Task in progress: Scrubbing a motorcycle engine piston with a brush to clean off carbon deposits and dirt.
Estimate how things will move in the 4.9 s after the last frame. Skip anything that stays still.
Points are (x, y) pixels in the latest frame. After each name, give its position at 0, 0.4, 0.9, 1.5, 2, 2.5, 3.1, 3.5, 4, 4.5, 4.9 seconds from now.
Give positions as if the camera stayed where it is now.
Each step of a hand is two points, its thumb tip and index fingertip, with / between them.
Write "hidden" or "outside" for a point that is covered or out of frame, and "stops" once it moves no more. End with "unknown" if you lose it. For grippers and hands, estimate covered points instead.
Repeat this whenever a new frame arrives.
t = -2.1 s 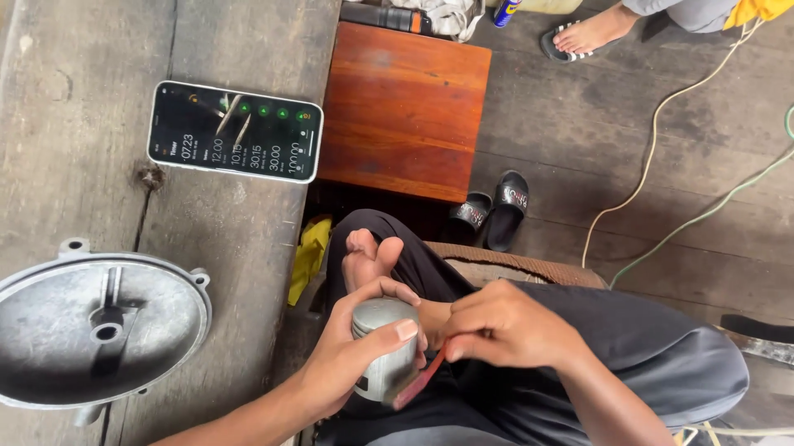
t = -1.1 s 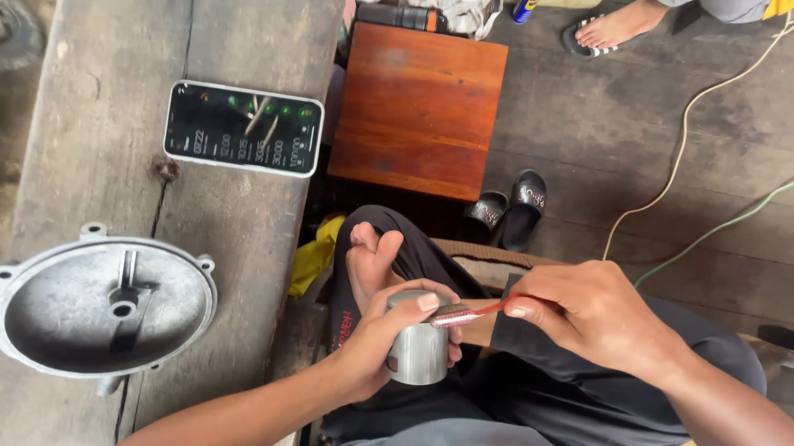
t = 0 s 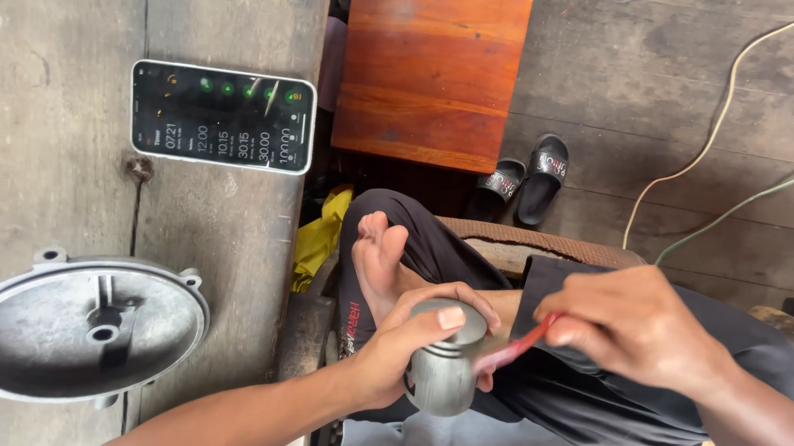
silver metal piston: (443, 361) (443, 360) (435, 345) (436, 338) (438, 335) (439, 338) (438, 337) (442, 331) (439, 339) (443, 351) (443, 351)
small red-handled brush: (531, 337) (522, 346) (518, 315) (509, 320) (513, 305) (506, 327) (516, 306) (511, 330) (512, 345) (512, 347) (521, 324)
left hand: (456, 319)/(489, 325) (460, 318)/(491, 325) (446, 303)/(478, 307) (444, 297)/(477, 301) (443, 291)/(475, 296) (446, 293)/(479, 300) (445, 293)/(477, 299) (459, 338)/(478, 305) (479, 384)/(474, 311) (486, 386)/(478, 320) (489, 376)/(477, 316)
right hand: (538, 342)/(543, 324) (533, 344)/(539, 332) (526, 329)/(530, 320) (521, 323)/(526, 314) (521, 317)/(528, 310) (517, 326)/(525, 316) (525, 320)/(529, 312) (528, 319)/(528, 331) (528, 330)/(533, 345) (526, 335)/(536, 344) (528, 326)/(532, 337)

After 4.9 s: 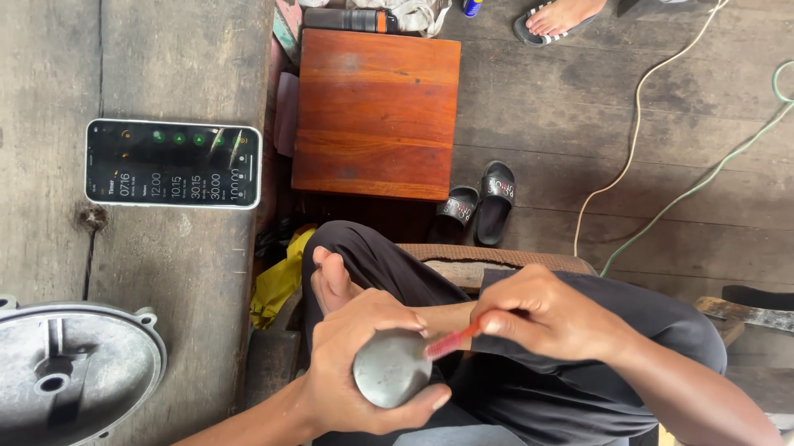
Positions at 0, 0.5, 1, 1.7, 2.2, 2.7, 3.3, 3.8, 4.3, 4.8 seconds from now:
silver metal piston: (392, 367) (389, 375) (404, 385) (417, 383) (417, 379) (415, 373) (413, 373) (413, 380) (412, 387) (411, 394)
small red-handled brush: (470, 332) (467, 353) (469, 364) (464, 377) (465, 378) (463, 378) (463, 363) (462, 364) (467, 367) (470, 372)
left hand: (440, 386)/(420, 328) (439, 390)/(417, 333) (452, 391)/(430, 343) (454, 384)/(443, 349) (451, 379)/(441, 344) (450, 380)/(440, 340) (452, 382)/(439, 339) (452, 386)/(440, 343) (457, 392)/(437, 345) (458, 392)/(435, 348)
right hand: (475, 333)/(483, 343) (474, 346)/(482, 348) (480, 358)/(488, 346) (477, 365)/(486, 352) (478, 368)/(486, 350) (474, 370)/(482, 352) (476, 359)/(483, 345) (475, 358)/(482, 345) (479, 359)/(483, 348) (482, 360)/(488, 353)

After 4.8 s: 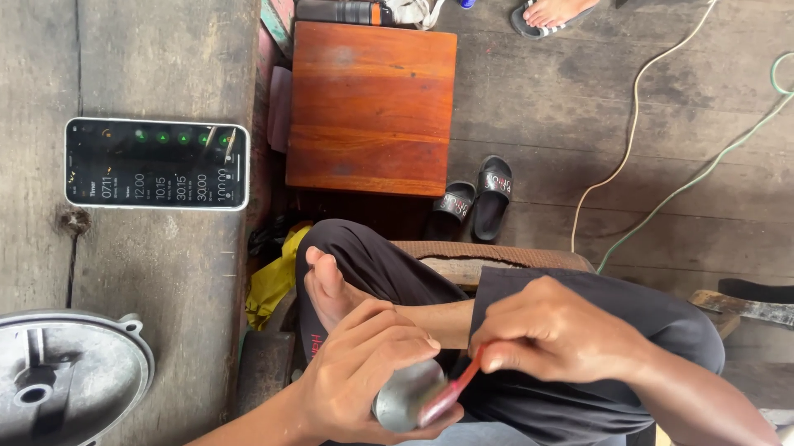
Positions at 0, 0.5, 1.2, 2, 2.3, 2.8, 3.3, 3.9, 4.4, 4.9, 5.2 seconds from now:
silver metal piston: (409, 395) (406, 399) (391, 385) (395, 358) (404, 358) (389, 360) (400, 368) (406, 366) (401, 363) stops
small red-handled brush: (469, 372) (472, 374) (477, 352) (470, 359) (461, 363) (478, 341) (492, 291) (478, 339) (478, 339) (482, 330) (483, 325)
left hand: (457, 392)/(433, 348) (457, 398)/(431, 353) (443, 397)/(415, 337) (452, 389)/(413, 313) (456, 392)/(422, 313) (450, 394)/(409, 314) (458, 403)/(420, 324) (459, 398)/(425, 319) (454, 398)/(419, 322) stops
right hand: (481, 360)/(487, 352) (482, 360)/(491, 355) (487, 347)/(491, 345) (484, 351)/(488, 344) (473, 360)/(481, 354) (491, 337)/(496, 336) (509, 297)/(511, 292) (490, 343)/(492, 336) (486, 343)/(490, 338) (493, 336)/(495, 331) (493, 331)/(495, 326)

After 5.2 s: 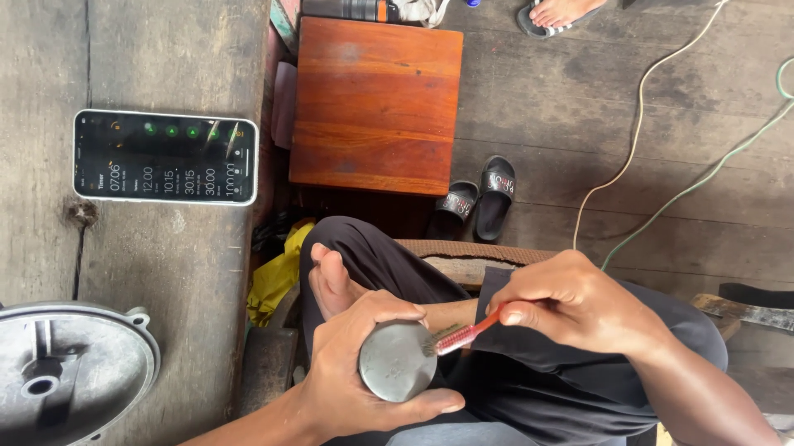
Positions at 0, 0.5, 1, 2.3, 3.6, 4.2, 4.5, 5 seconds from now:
silver metal piston: (397, 361) (395, 360) (395, 359) (403, 380) (405, 382) (403, 375) (402, 375) (391, 360)
small red-handled brush: (484, 325) (483, 330) (482, 329) (476, 349) (466, 383) (473, 367) (478, 345) (476, 353)
left hand: (455, 396)/(417, 320) (452, 396)/(415, 319) (452, 395)/(414, 318) (463, 406)/(425, 334) (460, 402)/(426, 333) (461, 400)/(425, 328) (460, 402)/(426, 330) (441, 416)/(419, 322)
right hand: (494, 330)/(496, 325) (492, 336)/(495, 330) (491, 334)/(493, 329) (486, 347)/(486, 340) (480, 365)/(484, 354) (485, 357)/(488, 345) (488, 346)/(491, 341) (485, 343)/(487, 340)

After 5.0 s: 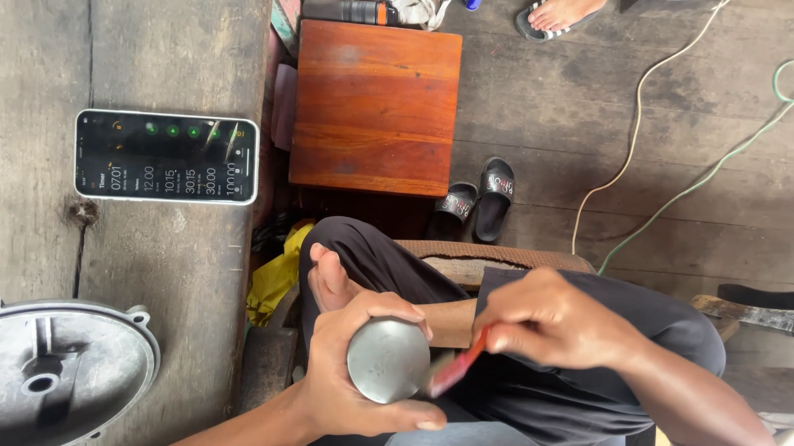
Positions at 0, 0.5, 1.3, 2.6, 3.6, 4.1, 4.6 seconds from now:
silver metal piston: (388, 359) (391, 359) (395, 347) (397, 343) (413, 354) (405, 345) (400, 342)
small red-handled brush: (474, 352) (467, 343) (476, 330) (460, 365) (471, 367) (507, 305) (516, 294)
left hand: (438, 415)/(417, 321) (402, 343)/(429, 312) (420, 353)/(431, 306) (398, 323)/(415, 276) (408, 307)/(436, 288) (398, 322)/(415, 265) (378, 328)/(408, 256)
right hand: (482, 342)/(484, 340) (479, 335)/(479, 321) (482, 333)/(481, 312) (476, 346)/(479, 326) (480, 356)/(473, 333) (508, 302)/(506, 292) (518, 292)/(512, 284)

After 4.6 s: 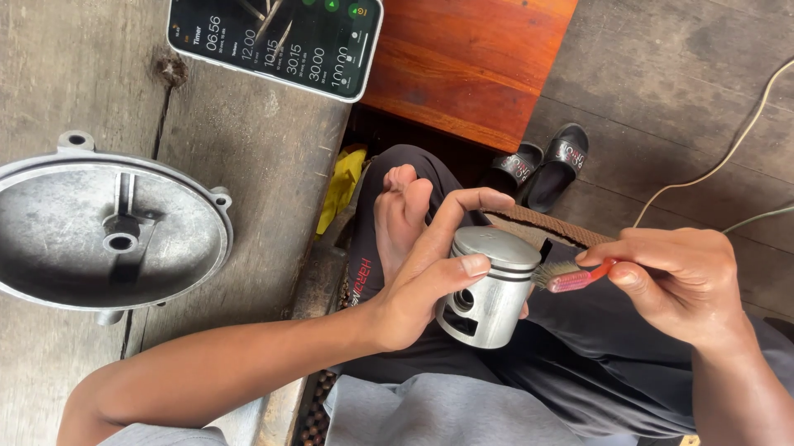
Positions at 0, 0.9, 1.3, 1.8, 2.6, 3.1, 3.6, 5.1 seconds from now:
silver metal piston: (488, 287) (483, 287) (489, 284) (491, 262) (483, 249) stops
small red-handled brush: (598, 273) (592, 268) (590, 265) (590, 258) (544, 262) (557, 264) (563, 262) (612, 287)
left hand: (475, 266)/(509, 203) (465, 267)/(506, 203) (488, 266)/(501, 197) (509, 294)/(490, 187) (514, 278)/(471, 180) (517, 280)/(476, 185) (512, 285)/(478, 187) (504, 294)/(487, 178)
right hand: (602, 271)/(595, 262) (599, 265)/(591, 258) (594, 264)/(588, 257) (594, 258)/(592, 245) (552, 265)/(553, 258) (559, 268)/(557, 260) (563, 265)/(559, 257) (605, 277)/(594, 277)

